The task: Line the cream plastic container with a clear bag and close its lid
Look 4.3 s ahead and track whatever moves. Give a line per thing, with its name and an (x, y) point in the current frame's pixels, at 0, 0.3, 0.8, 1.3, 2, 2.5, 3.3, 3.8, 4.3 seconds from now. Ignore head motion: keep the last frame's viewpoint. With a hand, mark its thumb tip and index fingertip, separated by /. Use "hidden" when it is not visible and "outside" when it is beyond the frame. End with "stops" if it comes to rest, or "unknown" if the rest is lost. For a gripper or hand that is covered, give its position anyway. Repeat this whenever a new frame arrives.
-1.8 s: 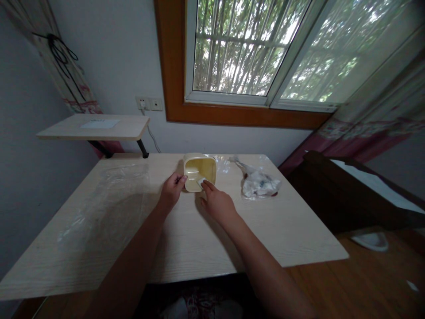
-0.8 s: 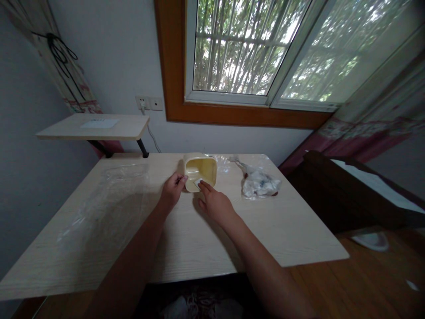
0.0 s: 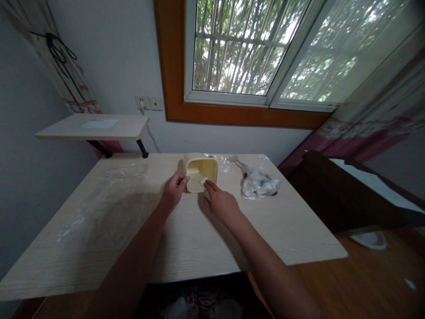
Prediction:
small folded white tissue: (204, 182) (206, 180) (214, 165) (212, 173) (195, 184) (195, 184) (195, 184) (202, 180) hidden
right hand: (206, 199)/(205, 184) (210, 197)/(208, 183) (219, 185)/(212, 169) (218, 193)/(210, 177) (197, 205)/(195, 185) (200, 201)/(197, 185) (201, 199)/(198, 185) (206, 191)/(200, 182) (213, 184)/(208, 181)

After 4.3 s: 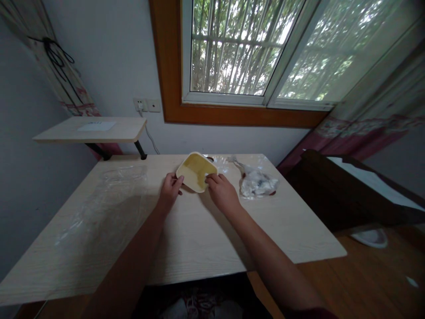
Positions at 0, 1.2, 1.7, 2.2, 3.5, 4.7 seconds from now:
small folded white tissue: hidden (201, 181) (192, 184) (199, 182) (197, 182) (190, 181)
left hand: (183, 177)/(179, 178) (185, 179)/(182, 186) (188, 181)/(185, 189) (189, 182)/(186, 189) (190, 182)/(187, 189) (187, 181)/(184, 187)
right hand: (210, 185)/(205, 182) (203, 198)/(201, 184) (195, 201)/(192, 187) (200, 201)/(199, 185) (201, 199)/(198, 185) (194, 195)/(190, 183)

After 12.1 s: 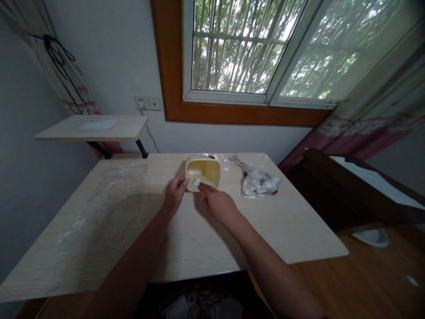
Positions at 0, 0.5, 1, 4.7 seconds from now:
small folded white tissue: (197, 183) (191, 182) stops
right hand: (207, 199)/(199, 186) (198, 200)/(193, 184) (195, 195)/(189, 181) (197, 195)/(192, 184)

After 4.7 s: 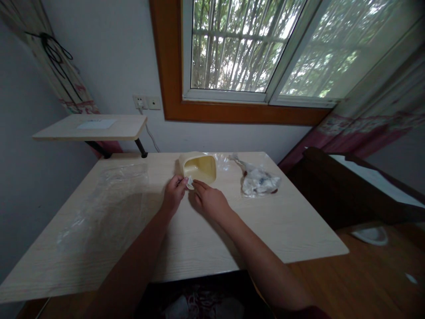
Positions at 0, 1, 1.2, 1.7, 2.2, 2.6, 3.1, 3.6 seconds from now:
small folded white tissue: (190, 182) (195, 180) (195, 180) (193, 178) (197, 178) (188, 182) (191, 181) (198, 178)
right hand: (196, 194)/(192, 183) (202, 188)/(197, 183) (202, 188)/(196, 184) (201, 193)/(196, 182) (204, 193)/(200, 181) (199, 197)/(191, 183) (203, 197)/(193, 183) (208, 196)/(200, 182)

